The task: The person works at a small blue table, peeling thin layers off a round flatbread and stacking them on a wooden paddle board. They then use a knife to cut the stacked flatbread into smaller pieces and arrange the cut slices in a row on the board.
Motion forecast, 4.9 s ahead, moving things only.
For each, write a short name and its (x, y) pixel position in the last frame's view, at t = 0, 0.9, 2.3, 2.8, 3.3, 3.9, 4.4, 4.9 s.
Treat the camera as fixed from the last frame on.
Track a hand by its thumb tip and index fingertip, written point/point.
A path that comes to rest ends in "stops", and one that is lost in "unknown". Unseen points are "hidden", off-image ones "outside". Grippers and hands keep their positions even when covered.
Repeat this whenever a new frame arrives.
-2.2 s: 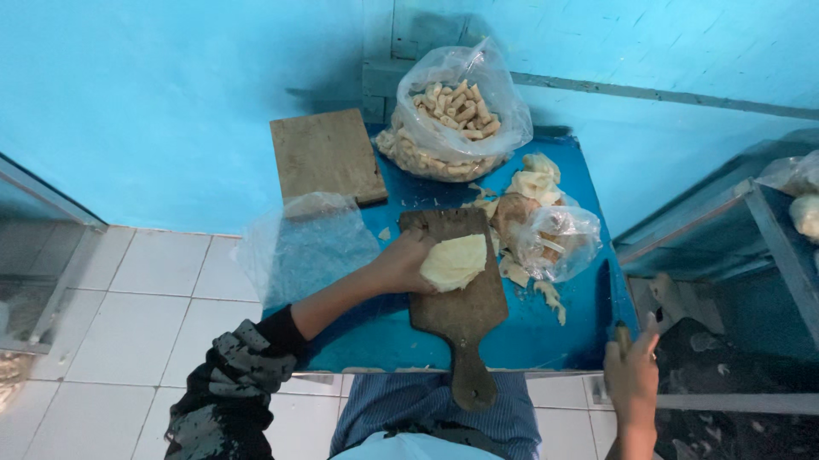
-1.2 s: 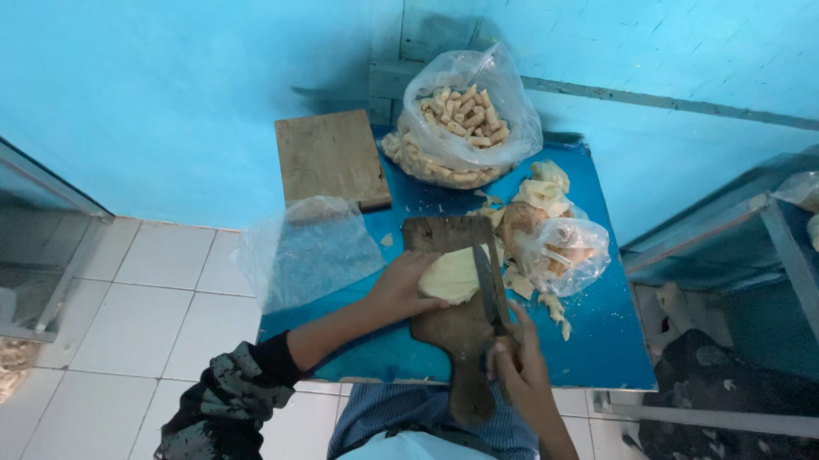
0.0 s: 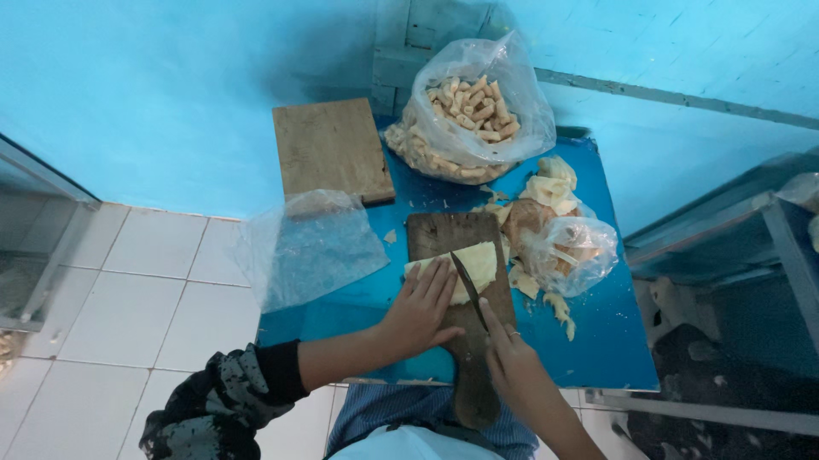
wooden-handled knife: (480, 308) (483, 299) (475, 281) (470, 280) (471, 283) (474, 290) stops
right hand: (489, 347)/(487, 296) (494, 331)/(488, 283) (485, 303)/(472, 273) (478, 303)/(466, 267) (484, 312)/(467, 277) (490, 329)/(479, 285) (494, 338)/(481, 288) (492, 346)/(483, 293)

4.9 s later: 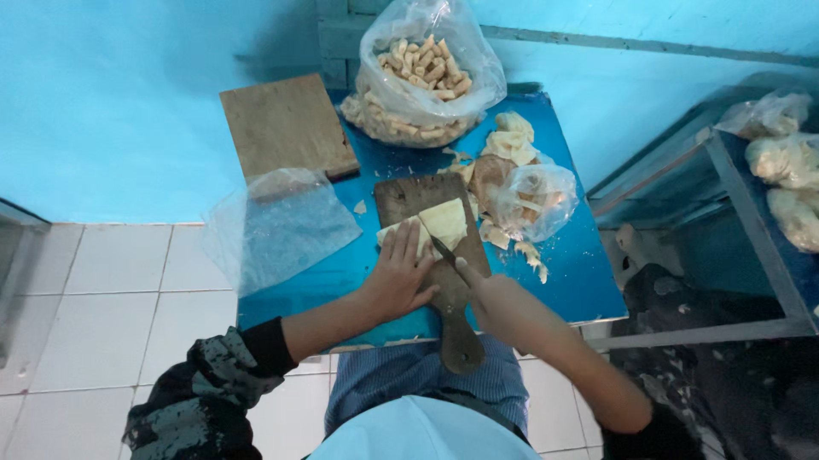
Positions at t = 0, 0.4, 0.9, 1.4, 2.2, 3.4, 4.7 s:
wooden-handled knife: (452, 259) (454, 265) (456, 272) (458, 274) (590, 272) (585, 254) (585, 254)
small clear bag of filling: (534, 201) (534, 201) (534, 201) (534, 201) (534, 201) (523, 202) (528, 179)
left hand: (437, 290)/(428, 244) (432, 291)/(425, 249) (430, 287)/(424, 243) (427, 287)/(420, 241) (457, 380)/(469, 333) (480, 179)/(487, 164) (444, 184)/(453, 177)
right hand: (474, 304)/(459, 256) (474, 308)/(464, 263) (465, 313)/(460, 268) (464, 312)/(459, 271) (555, 281)/(597, 237) (531, 174)/(534, 157) (480, 221)/(467, 204)

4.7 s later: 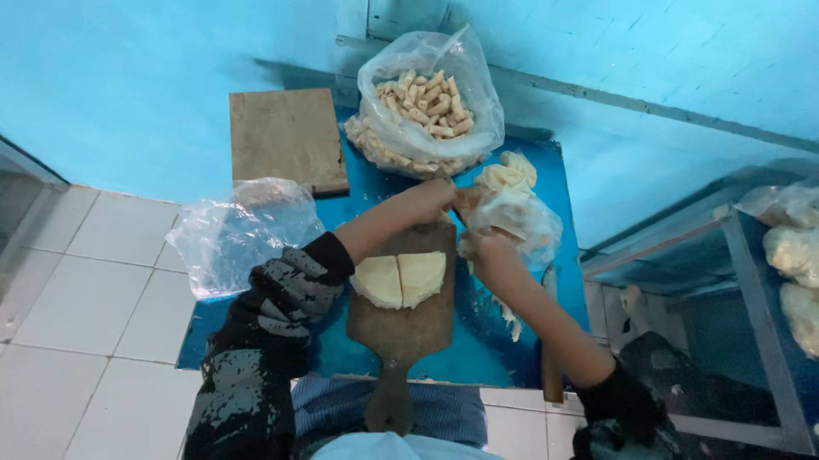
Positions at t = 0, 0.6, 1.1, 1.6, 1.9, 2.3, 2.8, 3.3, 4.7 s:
thick stack of flatbread: (399, 279) (399, 279) (399, 279) (399, 279) (403, 278) (408, 282) (401, 298) (399, 306) (396, 226)
left hand: (446, 213)/(456, 208) (498, 179)/(513, 170) (402, 369)/(437, 342) (397, 419)/(406, 404) (384, 269)/(381, 244) (399, 285)/(396, 255) (389, 306)/(400, 280) (380, 314)/(395, 290) (384, 185)/(383, 180)
right hand: (474, 258)/(464, 238) (501, 217)/(508, 210) (466, 180)/(462, 165) (502, 169)/(495, 147) (432, 252)/(425, 219) (433, 285)/(425, 255) (434, 305)/(420, 277) (442, 315)/(424, 290) (403, 212)/(415, 194)

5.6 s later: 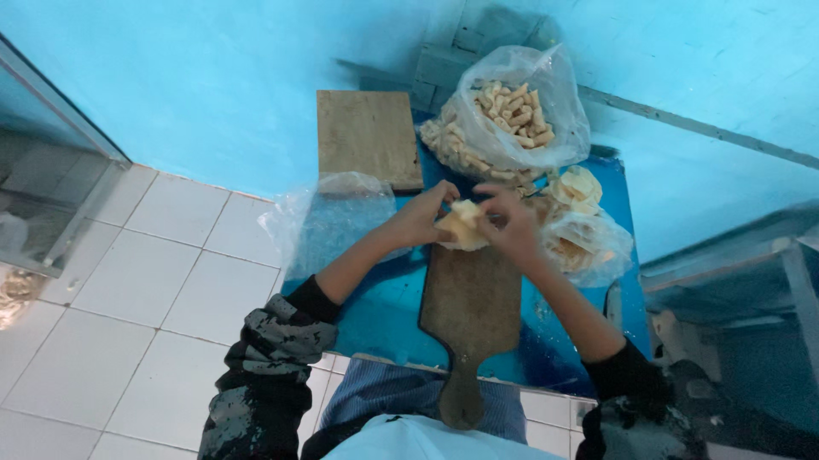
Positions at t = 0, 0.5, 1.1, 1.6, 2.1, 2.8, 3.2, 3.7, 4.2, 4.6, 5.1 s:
thin bunch of flatbread wedges: (465, 217) (490, 250) (453, 317) (425, 297) (443, 302) (457, 312) (447, 313) (432, 304) (440, 307) (447, 306) (452, 324)
thin flatbread wedge: hidden hidden (489, 299) (478, 264) (488, 271) stops
torn flatbread piece: hidden hidden hidden hidden hidden hidden (502, 313) (547, 287) (569, 230) (579, 184) (579, 184)
left hand: (455, 240)/(457, 201) (475, 250)/(497, 254) (438, 306)/(455, 300) (404, 293)/(422, 283) (420, 304)/(439, 300) (439, 319)/(454, 313) (416, 304)/(440, 303) (403, 296)/(428, 296) (410, 297)/(436, 296) (419, 306)/(447, 302) (440, 319)/(455, 310)
right hand: (479, 217)/(483, 205) (506, 267)/(517, 248) (512, 286)/(505, 263) (489, 288)/(486, 258) (450, 327)/(463, 303) (478, 320)/(496, 292) (529, 309)/(529, 288) (564, 295)/(584, 278) (586, 226)/(614, 203) (453, 334)/(461, 308) (493, 313)/(501, 293)

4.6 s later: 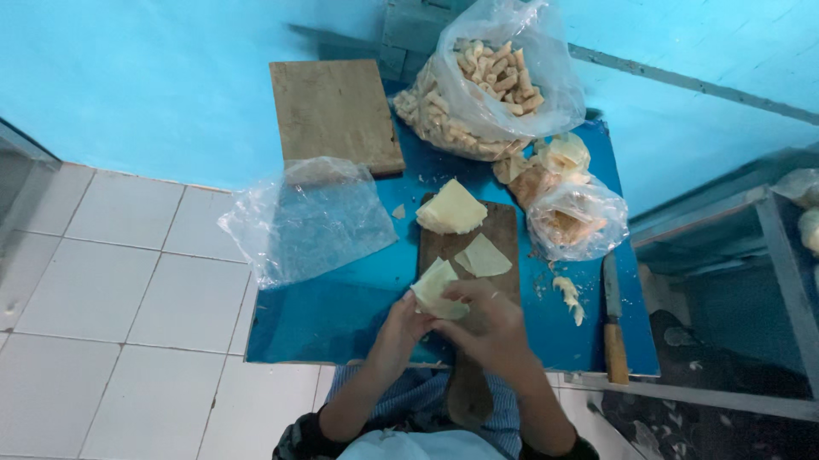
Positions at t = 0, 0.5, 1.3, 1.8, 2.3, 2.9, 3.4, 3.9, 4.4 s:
thin bunch of flatbread wedges: (438, 290) (443, 306) (402, 291) (405, 290) (449, 303) (427, 306) (413, 298) (426, 312) (409, 306)
thin flatbread wedge: hidden (466, 299) (468, 264) (472, 275) (476, 269) stops
thin flatbread wedge: hidden hidden hidden hidden hidden (522, 282) (483, 286) (482, 293) (474, 286)
left hand: (407, 292)/(436, 284) (430, 303)/(445, 291) (382, 293)/(397, 273) (384, 292)/(399, 271) (424, 305)/(448, 294) (406, 297)/(423, 275) (391, 294)/(406, 269) (418, 302)/(418, 289) (395, 293)/(398, 280)
right hand: (447, 319)/(453, 291) (484, 291)/(491, 269) (480, 283)/(483, 269) (486, 301)/(484, 279) (454, 320)/(466, 303) (540, 279)/(549, 267) (472, 307)/(484, 289) (500, 300)/(503, 280) (464, 296)/(465, 270)

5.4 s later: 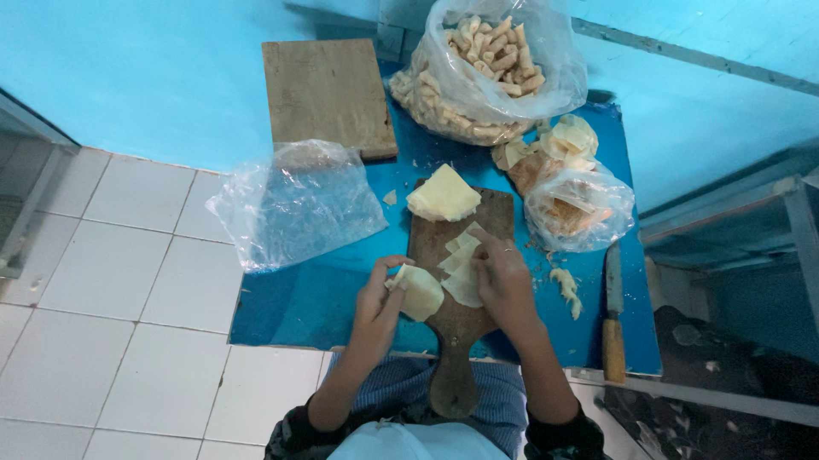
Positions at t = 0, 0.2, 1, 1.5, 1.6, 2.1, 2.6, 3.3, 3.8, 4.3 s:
thin bunch of flatbread wedges: (417, 291) (428, 286) (439, 296) (399, 261) (398, 259) (393, 261) (393, 261) (413, 288) (417, 295) (464, 308)
thin flatbread wedge: hidden hidden (472, 303) (517, 296) (516, 296) (513, 303) (485, 292) (469, 296) stops
left hand: (403, 284)/(408, 262) (412, 292)/(415, 254) (431, 294)/(430, 251) (444, 298)/(435, 272) (445, 296)/(439, 276) (437, 284)/(429, 254) (440, 293)/(444, 286) (405, 295)/(407, 268) (412, 300)/(402, 293) (449, 307)/(450, 285)
right hand: (478, 265)/(472, 230) (479, 269)/(488, 240) (489, 294)/(499, 264) (530, 297)/(551, 268) (529, 298)/(552, 269) (512, 308)/(534, 277) (497, 295)/(501, 282) (512, 328)/(502, 298) (464, 328)/(477, 291) (475, 303)/(494, 270)

